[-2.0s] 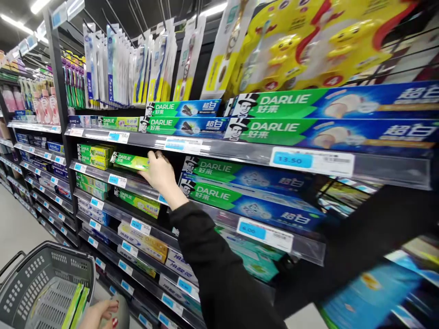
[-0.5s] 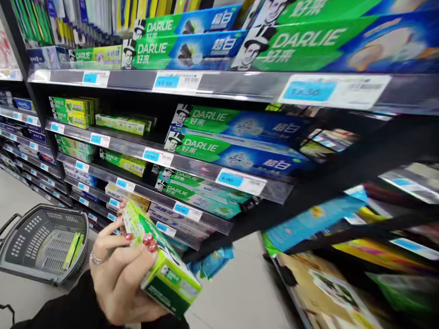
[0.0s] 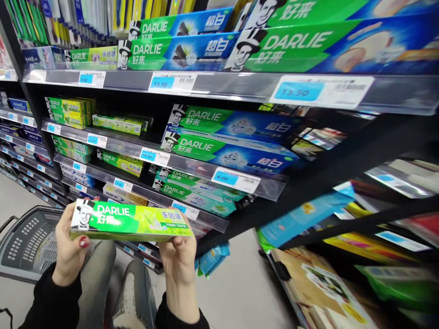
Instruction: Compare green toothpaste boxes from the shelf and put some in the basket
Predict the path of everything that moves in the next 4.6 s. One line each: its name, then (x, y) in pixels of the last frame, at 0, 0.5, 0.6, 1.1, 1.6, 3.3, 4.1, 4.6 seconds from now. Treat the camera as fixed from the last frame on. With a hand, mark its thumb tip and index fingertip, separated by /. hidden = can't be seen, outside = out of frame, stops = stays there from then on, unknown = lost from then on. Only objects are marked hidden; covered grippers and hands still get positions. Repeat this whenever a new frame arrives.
green Darlie toothpaste box: (130, 221) (101, 247) (100, 245) (98, 250) (106, 243) (71, 252) (56, 269) (53, 281)
green Darlie toothpaste box: (118, 124) (118, 124) (118, 124) (118, 124) (118, 124) (108, 126) (111, 132) (107, 133)
left hand: (85, 232)/(83, 199) (99, 205)/(121, 205) (95, 201)/(117, 202) (94, 209)/(109, 209) (86, 207)/(105, 198) (69, 234)/(83, 238) (63, 236)/(71, 235) (76, 246)/(71, 239)
right hand: (174, 236)/(168, 208) (100, 273)/(101, 265) (95, 274)/(86, 278) (100, 292)/(80, 299) (113, 282)/(125, 252) (122, 132)/(129, 119) (122, 134)/(134, 127) unknown

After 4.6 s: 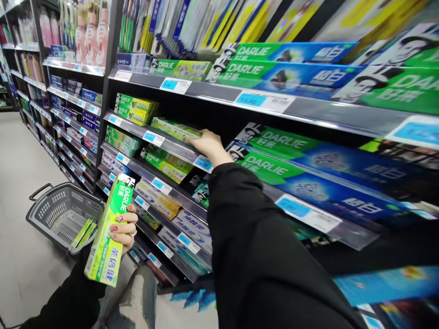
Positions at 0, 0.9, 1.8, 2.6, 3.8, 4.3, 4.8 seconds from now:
green Darlie toothpaste box: (111, 230) (121, 230) (129, 248) (128, 252) (128, 247) (128, 233) (124, 230)
green Darlie toothpaste box: (175, 128) (174, 128) (157, 250) (167, 253) (187, 263) (182, 298) (158, 274)
left hand: (134, 212)/(129, 205) (104, 204)/(121, 206) (113, 218)/(134, 222) (122, 223)/(136, 223) (117, 215)/(138, 218) (127, 224)/(141, 227) (118, 212)/(141, 211)

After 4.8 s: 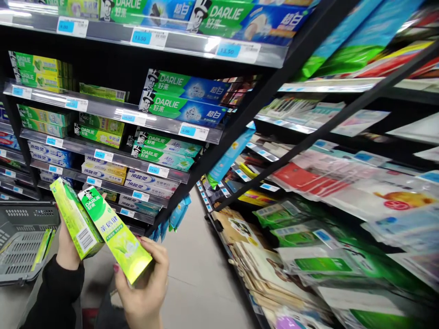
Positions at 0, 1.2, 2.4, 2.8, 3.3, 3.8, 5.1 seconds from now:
green Darlie toothpaste box: (75, 218) (100, 227) (101, 216) (90, 225) (106, 221) (108, 226) (112, 218)
green Darlie toothpaste box: (115, 234) (116, 219) (142, 213) (139, 219) (140, 220) (133, 218) (158, 229)
left hand: (62, 202)/(88, 189) (90, 205)/(105, 202) (100, 204)/(102, 204) (94, 213)/(106, 211) (106, 209)/(107, 207) (105, 205)/(111, 203) (102, 205)/(105, 194)
right hand: (120, 261)/(138, 243) (110, 259)/(122, 214) (143, 223)/(145, 218) (143, 228)/(136, 221) (142, 229)/(138, 222) (136, 228)/(135, 222) (163, 227)/(147, 225)

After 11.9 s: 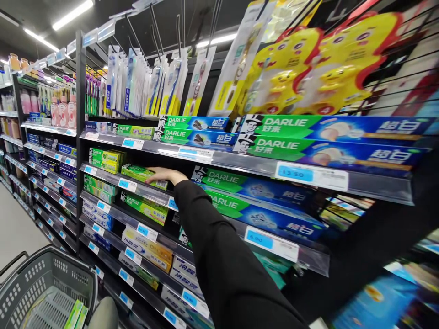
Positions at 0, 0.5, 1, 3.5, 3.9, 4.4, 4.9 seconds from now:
green Darlie toothpaste box: (137, 175) (137, 175) (137, 192) (96, 308) hidden hidden hidden
green Darlie toothpaste box: (148, 175) (146, 175) (143, 185) outside outside outside outside
right hand: (147, 181)/(146, 168) (145, 183)/(153, 174) (142, 196)/(151, 185) outside/(144, 311) outside outside outside

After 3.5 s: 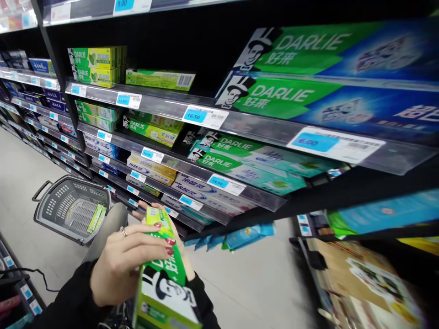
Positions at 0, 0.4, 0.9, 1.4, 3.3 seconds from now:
green Darlie toothpaste box: (165, 270) (143, 234) (132, 239) (131, 236) (90, 222)
left hand: (157, 263)/(185, 254) (109, 247)/(104, 208) (87, 233)/(82, 196) (88, 221)/(92, 195) (100, 203)/(108, 199)
right hand: (162, 226)/(149, 211) (172, 254)/(183, 223) (159, 267)/(166, 231) (174, 258)/(159, 254) (122, 248)/(111, 245)

